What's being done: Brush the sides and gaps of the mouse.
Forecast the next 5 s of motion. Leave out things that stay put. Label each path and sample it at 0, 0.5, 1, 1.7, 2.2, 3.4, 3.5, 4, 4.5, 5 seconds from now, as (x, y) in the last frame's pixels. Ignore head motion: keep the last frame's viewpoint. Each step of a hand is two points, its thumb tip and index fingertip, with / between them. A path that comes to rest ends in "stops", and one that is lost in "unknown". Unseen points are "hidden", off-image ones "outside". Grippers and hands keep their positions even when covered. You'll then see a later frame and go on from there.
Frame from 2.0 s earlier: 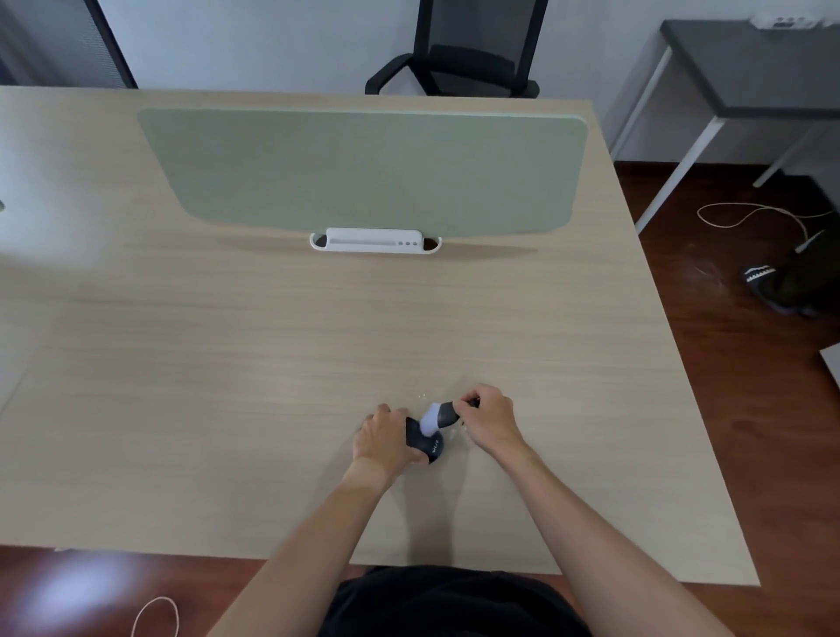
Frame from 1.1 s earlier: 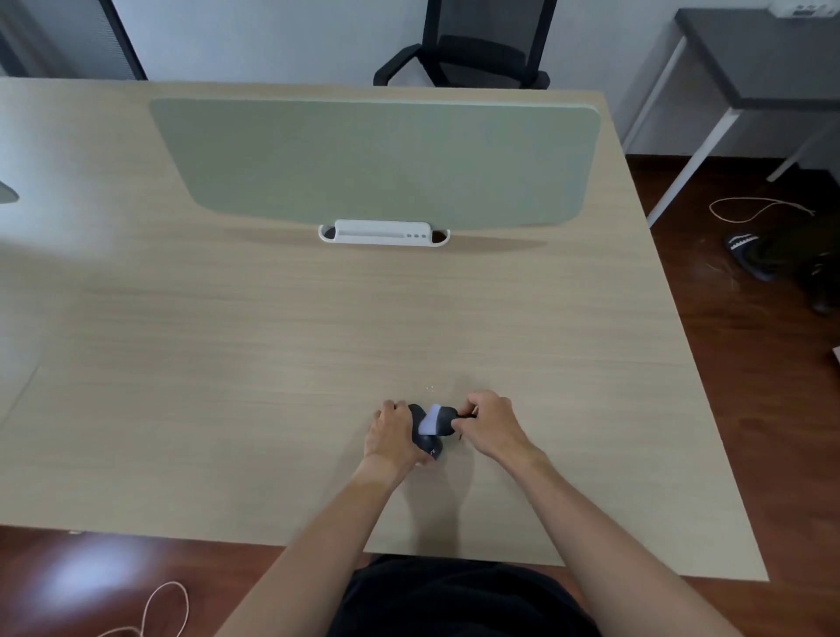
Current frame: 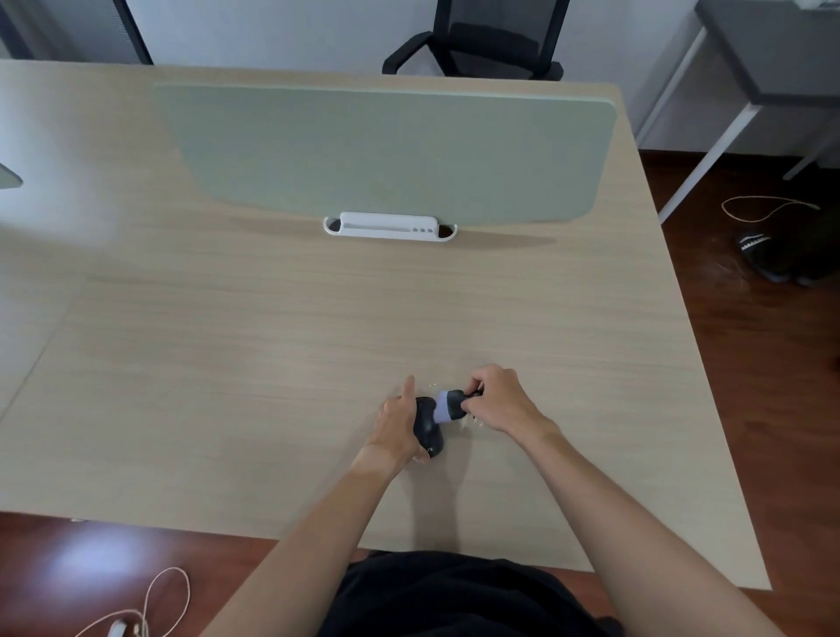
black brush with pale purple bristles: (455, 403) (448, 425) (446, 408) (468, 398) (471, 409) (452, 425) (446, 425) (447, 423) (451, 424) (448, 442)
left hand: (430, 466)/(416, 385) (431, 461)/(410, 377) (428, 464)/(417, 377) (427, 466)/(422, 380) (424, 465)/(429, 389) (409, 469)/(420, 412) (401, 465)/(418, 414) (398, 422)/(413, 411) (394, 424)/(410, 403) (407, 445)/(406, 410)
right hand: (477, 403)/(471, 403) (463, 415)/(463, 417) (460, 402)/(462, 405) (484, 390)/(481, 394) (489, 404)/(483, 405) (467, 422)/(465, 424) (460, 423)/(459, 426) (461, 426)/(462, 430) (465, 427)/(463, 429) (467, 443)/(458, 441)

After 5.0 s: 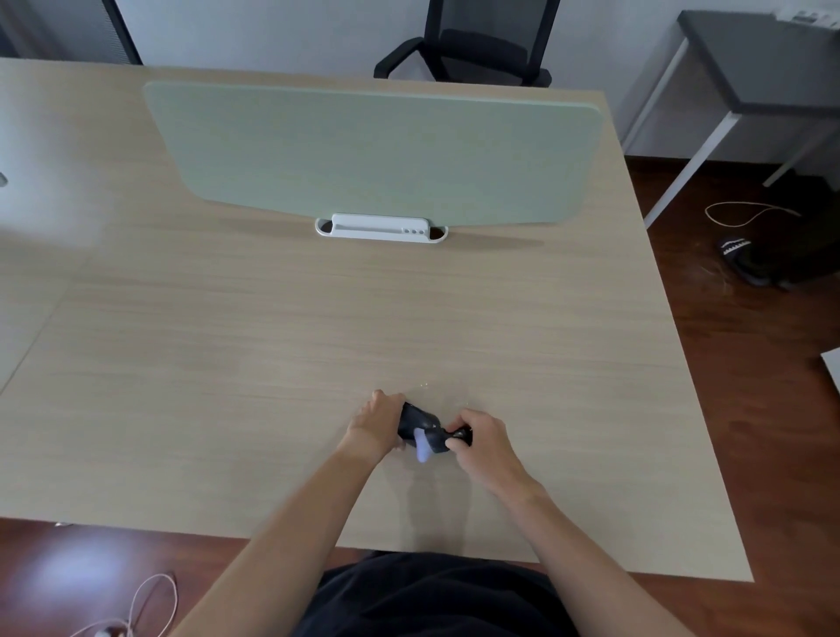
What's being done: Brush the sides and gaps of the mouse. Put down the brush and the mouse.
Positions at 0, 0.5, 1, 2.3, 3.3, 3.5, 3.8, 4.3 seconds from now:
black brush with pale purple bristles: (440, 440) (435, 436) (449, 425) (427, 421) (433, 399) (448, 405) (436, 407) (413, 385)
left hand: (398, 444)/(398, 410) (400, 447)/(394, 412) (386, 430)/(405, 398) (420, 452)/(395, 422) (414, 459)/(399, 431) (415, 459)/(399, 428) (414, 460)/(398, 430) (415, 461)/(406, 418)
right hand: (458, 442)/(449, 439) (451, 441)/(447, 438) (464, 425)/(462, 427) (440, 419)/(439, 422) (442, 401)/(443, 400) (460, 402)/(455, 401) (457, 408)/(446, 407) (426, 386)/(425, 386)

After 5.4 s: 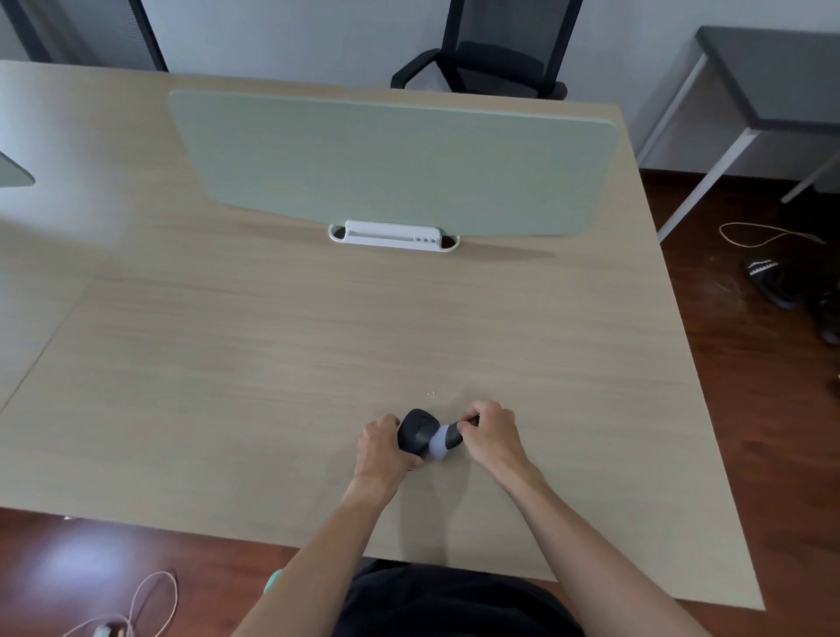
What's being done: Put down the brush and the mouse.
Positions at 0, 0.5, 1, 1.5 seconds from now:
black computer mouse: (416, 432) (413, 433) (410, 433) (388, 418)
left hand: (419, 467)/(402, 443) (420, 463)/(396, 431) (406, 462)/(398, 419) (397, 443)/(373, 402)
right hand: (469, 424)/(462, 428) (467, 438)/(462, 434) (461, 426)/(453, 427) (444, 477)/(436, 468)

